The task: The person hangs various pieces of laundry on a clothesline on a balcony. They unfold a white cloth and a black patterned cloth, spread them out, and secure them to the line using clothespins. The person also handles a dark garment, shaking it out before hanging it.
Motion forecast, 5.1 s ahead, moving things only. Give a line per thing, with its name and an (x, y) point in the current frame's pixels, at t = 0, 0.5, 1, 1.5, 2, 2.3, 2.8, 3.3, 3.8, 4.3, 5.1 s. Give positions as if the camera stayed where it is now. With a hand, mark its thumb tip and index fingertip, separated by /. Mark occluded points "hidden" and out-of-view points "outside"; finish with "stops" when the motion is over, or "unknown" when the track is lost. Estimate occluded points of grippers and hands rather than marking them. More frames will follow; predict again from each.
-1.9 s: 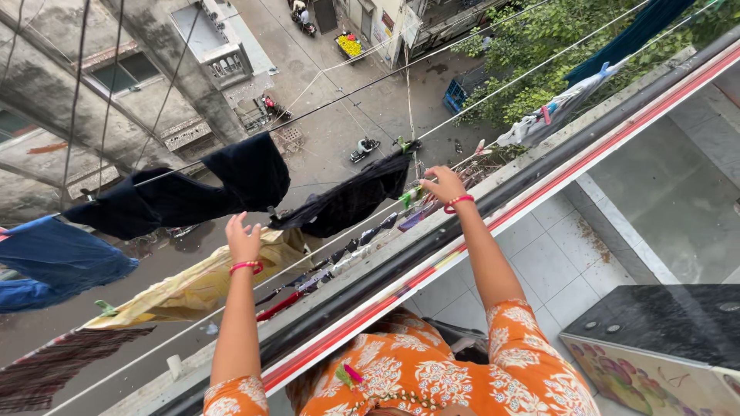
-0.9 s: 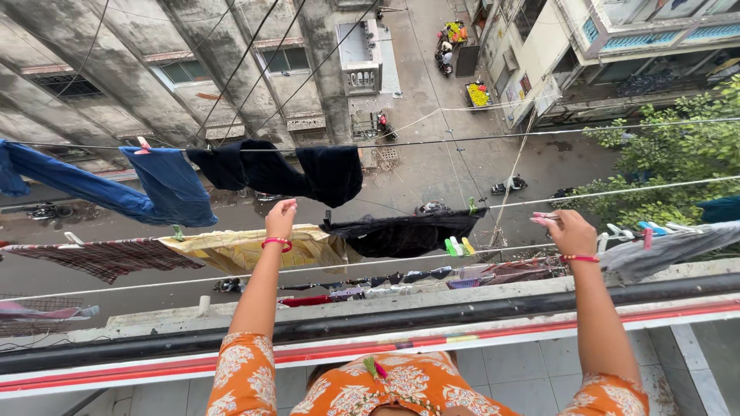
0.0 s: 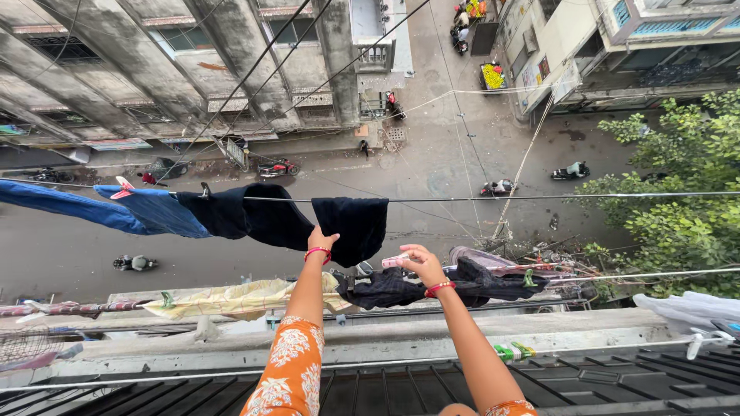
pale pink clothespin: (394, 261) (380, 225) (378, 185) (386, 177) (389, 204) (379, 200) (366, 200) (407, 123) stops
dark navy trousers: (298, 225) (324, 212) (321, 211) (312, 213) (307, 215) (307, 215) (298, 220) (294, 228) (390, 153) stops
left hand: (341, 231)/(325, 220) (340, 190)/(341, 186) (349, 195)/(343, 189) (349, 171)/(347, 164) (351, 201)/(336, 193) (348, 199)/(341, 183) (343, 198)/(337, 192) (343, 202)/(337, 197) (329, 239)/(314, 229) (364, 235)/(361, 223) outside
right hand: (401, 262)/(399, 258) (388, 221)/(382, 221) (383, 180)/(379, 182) (391, 176)/(388, 176) (383, 196)/(393, 196) (371, 194)/(380, 191) (362, 202)/(363, 184) (377, 205)/(384, 197) (430, 205)/(437, 178) (581, 327)/(603, 308) outside

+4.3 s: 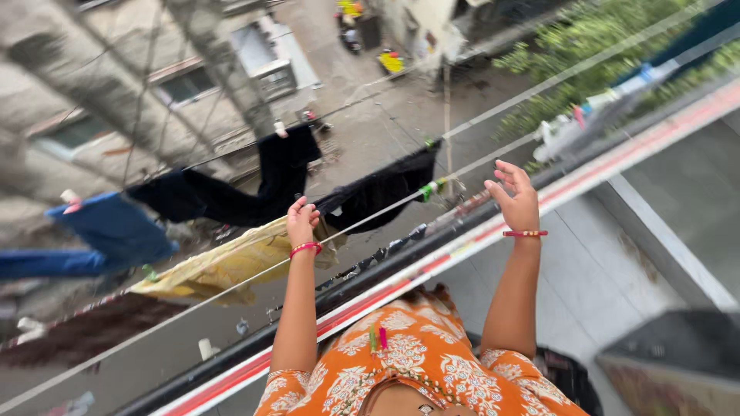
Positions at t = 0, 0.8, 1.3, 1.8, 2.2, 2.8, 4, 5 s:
black patterned top with red trim: hidden outside outside outside outside outside (696, 356) (656, 352)
left hand: (309, 205)/(303, 198) (567, 324)/(570, 313) (579, 363)/(578, 353) (588, 399)/(582, 388) outside outside (582, 340)/(595, 323) (590, 277)/(602, 294)
right hand: (489, 187)/(499, 166) outside outside outside outside outside outside outside

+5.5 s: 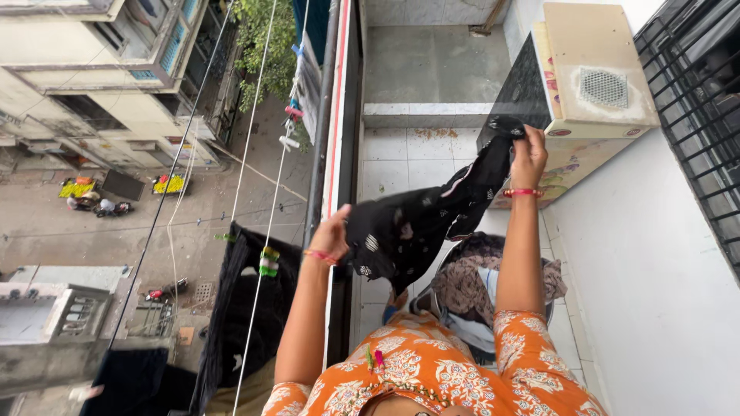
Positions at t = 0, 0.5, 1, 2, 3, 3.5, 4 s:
black patterned top with red trim: (422, 222) (438, 201) (466, 196) (368, 94) (140, 145) outside outside
left hand: (352, 213)/(365, 216) (375, 195)/(363, 200) (397, 177)/(394, 160) (216, 49)/(230, 40) unknown
right hand: (517, 137)/(518, 130) (534, 169)/(530, 156) (585, 138)/(585, 130) outside unknown

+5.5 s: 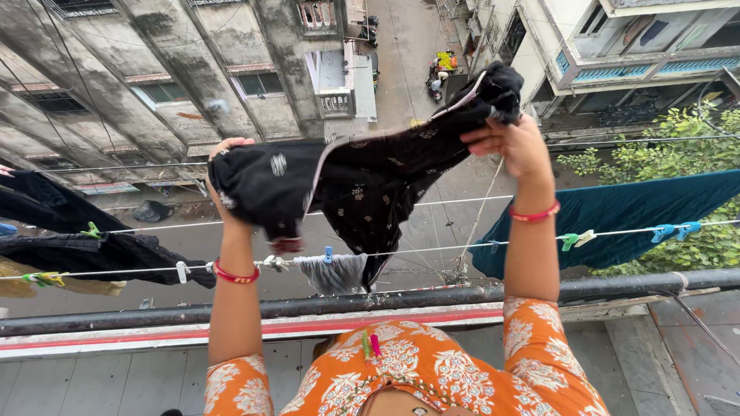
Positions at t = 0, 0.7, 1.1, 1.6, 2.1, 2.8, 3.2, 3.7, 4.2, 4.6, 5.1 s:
black patterned top with red trim: (368, 185) (389, 184) (394, 194) (398, 249) (395, 255) (398, 261) (400, 264) (405, 252) (412, 230) (407, 232) (407, 254)
left hand: (231, 154)/(239, 140) (243, 135)/(263, 129) (317, 180)/(319, 168) (349, 237)/(347, 233) (348, 254)/(335, 261) (372, 262)/(358, 265) (371, 264)/(362, 269) (368, 246)/(360, 254) (357, 216)/(353, 204) (341, 225)/(347, 230) (339, 247)/(345, 248)
right hand: (489, 116)/(478, 114) (526, 151)/(524, 145) (474, 164)/(479, 154) (431, 233)/(441, 227) (433, 239)/(443, 244) (435, 240)/(443, 250) (441, 248)/(454, 242) (440, 242)/(441, 242) (475, 217)/(469, 196) (465, 218)/(455, 211) (476, 246)/(470, 243)

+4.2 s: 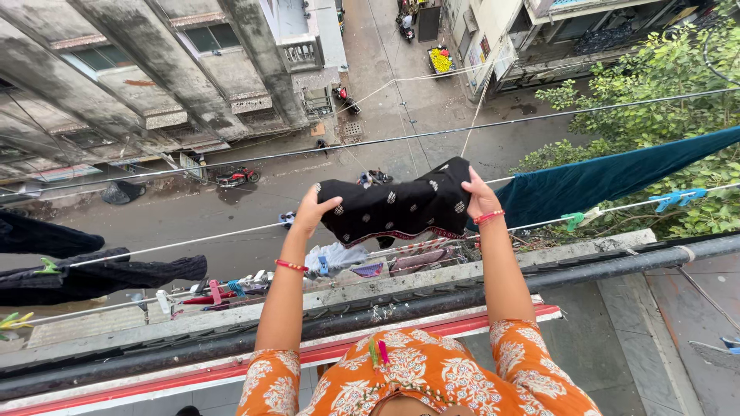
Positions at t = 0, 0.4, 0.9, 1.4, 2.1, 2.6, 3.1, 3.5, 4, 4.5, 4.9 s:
black patterned top with red trim: (395, 208) (391, 209) (393, 233) (381, 223) (389, 193) (394, 208) (404, 244) (402, 233) (391, 219) (396, 219) (378, 216)
left hand: (337, 199)/(331, 185) (321, 209)/(328, 212) (321, 234)/(328, 233) (321, 224)/(328, 221) (321, 201)/(334, 196) (302, 205)/(318, 209) (320, 260)/(333, 269) (300, 241)/(311, 245) (285, 207)/(300, 210) (300, 256)/(306, 255) (285, 216)/(286, 218)
right hand: (461, 189)/(453, 165) (450, 190)/(440, 183) (463, 218)/(457, 215) (463, 192)/(451, 192) (475, 138)/(469, 124) (483, 174)/(476, 176) (478, 250)/(488, 252) (485, 244)/(478, 241) (502, 185)/(498, 187) (507, 190)/(495, 191) (491, 183)/(488, 184)

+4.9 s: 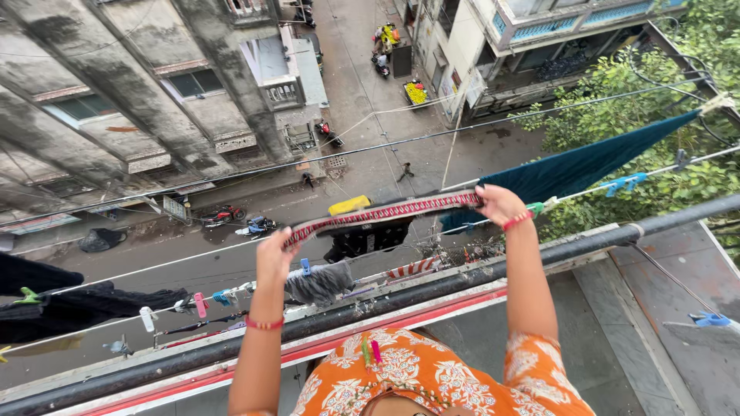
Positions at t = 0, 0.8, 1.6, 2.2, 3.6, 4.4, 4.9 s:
black patterned top with red trim: (376, 226) (387, 184) (408, 234) (403, 265) (414, 257) (434, 244) (433, 244)
left hand: (286, 232)/(288, 234) (312, 156)/(307, 153) (341, 257)/(339, 259) (349, 289)/(344, 291) (383, 251)/(385, 245) (388, 253)/(394, 246) (387, 251)/(383, 250)
right hand: (479, 187)/(477, 189) (465, 133)/(461, 124) (477, 233)/(477, 232) (462, 243)/(460, 237) (470, 224)/(468, 222) (493, 217)/(495, 216) (493, 223)/(494, 216)

